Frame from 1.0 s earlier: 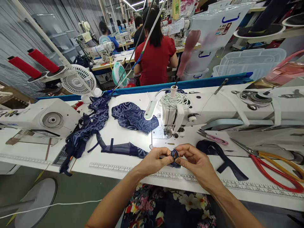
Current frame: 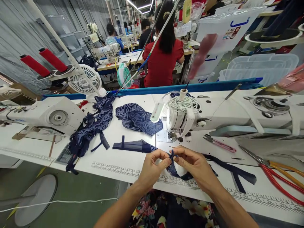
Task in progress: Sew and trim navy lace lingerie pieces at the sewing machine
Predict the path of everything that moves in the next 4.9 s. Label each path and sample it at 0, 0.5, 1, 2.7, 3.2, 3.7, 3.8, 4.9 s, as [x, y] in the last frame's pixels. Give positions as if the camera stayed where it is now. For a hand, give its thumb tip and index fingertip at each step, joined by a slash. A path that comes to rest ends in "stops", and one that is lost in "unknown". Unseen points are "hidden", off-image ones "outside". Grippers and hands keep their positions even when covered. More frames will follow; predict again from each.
red and yellow handled scissors: [272, 170] [272, 170] [272, 170] [272, 170] [247, 175] [229, 180] [209, 177] [205, 167]
left hand: [172, 157]/[168, 162] [171, 158]/[168, 162] [168, 156]/[167, 161] [169, 156]/[168, 162] [169, 154]/[168, 157] [177, 158]/[175, 161] [178, 158]/[175, 162] [169, 155]/[166, 142]
right hand: [174, 157]/[172, 154] [175, 153]/[173, 156] [174, 158]/[174, 155] [184, 153]/[187, 155] unknown

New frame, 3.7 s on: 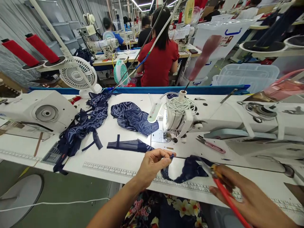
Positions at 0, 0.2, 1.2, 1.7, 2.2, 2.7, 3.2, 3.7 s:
navy lace bra band: [168, 165] [167, 166] [162, 159] [150, 163] [165, 155] [168, 156] [171, 160] [172, 158]
red and yellow handled scissors: [219, 179] [201, 178] [198, 167] [194, 172] [200, 168] [203, 172] [200, 188] [195, 184]
left hand: [173, 159]/[171, 162] [174, 160]/[171, 163] [164, 156]/[162, 142] [140, 156]/[148, 146] [151, 162]/[159, 152] [175, 189]/[173, 158] [176, 191]/[174, 165] [174, 185]/[175, 164]
right hand: [211, 183]/[219, 182] [194, 184]/[196, 176] [191, 171]/[198, 168] [195, 169]/[191, 164] [201, 172]/[202, 170] [203, 173]/[204, 171] [206, 186]/[202, 184] [201, 183]/[195, 181]

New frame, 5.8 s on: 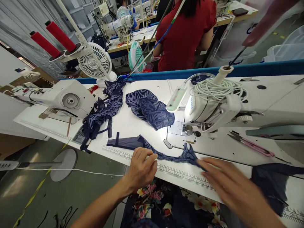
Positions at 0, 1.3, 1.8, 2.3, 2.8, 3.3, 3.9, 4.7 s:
navy lace bra band: [188, 154] [198, 148] [197, 147] [195, 147] [208, 143] [204, 153] [211, 154] [237, 160]
red and yellow handled scissors: hidden outside outside [237, 133] [243, 137] stops
left hand: [154, 161]/[158, 157] [160, 146]/[160, 145] [159, 145]/[159, 145] [161, 149]/[159, 148] [155, 131]/[161, 132] [166, 142]/[173, 139] [149, 140]/[154, 128] [187, 147]/[191, 138]
right hand: [209, 175]/[199, 163] outside outside [241, 132]/[236, 137] [216, 146]/[206, 141] [194, 159]/[188, 150] [205, 161]/[199, 158] [199, 143]/[195, 146]

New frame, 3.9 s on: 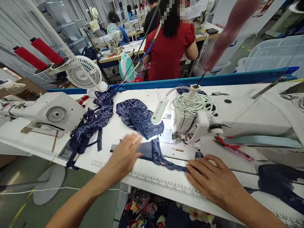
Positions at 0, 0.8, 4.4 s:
navy lace bra band: [198, 162] [220, 168] [223, 171]
navy lace bra cup: [146, 124] [146, 124] [160, 151]
left hand: [139, 151]/[143, 139] [176, 157]/[179, 147] [151, 156]/[159, 154]
right hand: [192, 170]/[186, 167] [186, 152]/[183, 155] [168, 173]/[170, 167]

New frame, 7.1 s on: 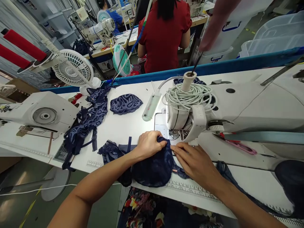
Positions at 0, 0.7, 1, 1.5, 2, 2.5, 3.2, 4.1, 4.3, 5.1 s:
navy lace bra band: [221, 169] [207, 180] [207, 180] [219, 165] [221, 163] [190, 164] [195, 167] [216, 169] [217, 168] [216, 162]
navy lace bra cup: [153, 163] [152, 160] [152, 157] [154, 150] [154, 148] [154, 148] [154, 149] [153, 142] [154, 141] [155, 137]
left hand: [164, 141]/[162, 141] [171, 163]/[171, 148] [170, 160]/[171, 146] [172, 153]/[172, 140] [171, 150]/[172, 139] [172, 149]/[172, 141] [171, 150]/[172, 142] [151, 149]/[161, 147] [162, 144]/[165, 139] [166, 145]/[171, 144]
right hand: [179, 153]/[170, 148] [181, 144]/[168, 137] [186, 143]/[173, 139] [187, 147]/[179, 145] [192, 145]/[183, 145] [189, 144]/[187, 142] [194, 142]/[188, 141] [181, 164]/[175, 157] [178, 163]/[172, 157] [178, 160]/[172, 153]

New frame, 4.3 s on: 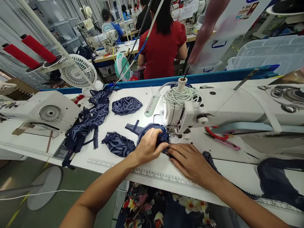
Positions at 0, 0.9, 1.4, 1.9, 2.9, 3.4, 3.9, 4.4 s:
navy lace bra band: [207, 158] [207, 155] [204, 150] [201, 150] [182, 166] [178, 168] [179, 168] [174, 160]
navy lace bra cup: [153, 137] [154, 134] [154, 130] [155, 130] [152, 129] [155, 129] [157, 128] [157, 125]
left hand: [160, 139]/[163, 135] [164, 142]/[168, 141] [161, 139]/[168, 137] [162, 141]/[168, 140] [155, 139]/[159, 139] [161, 140]/[165, 141] [163, 140]/[168, 141] [155, 137]/[161, 135]
right hand: [175, 157]/[169, 152] [175, 154]/[169, 149] stops

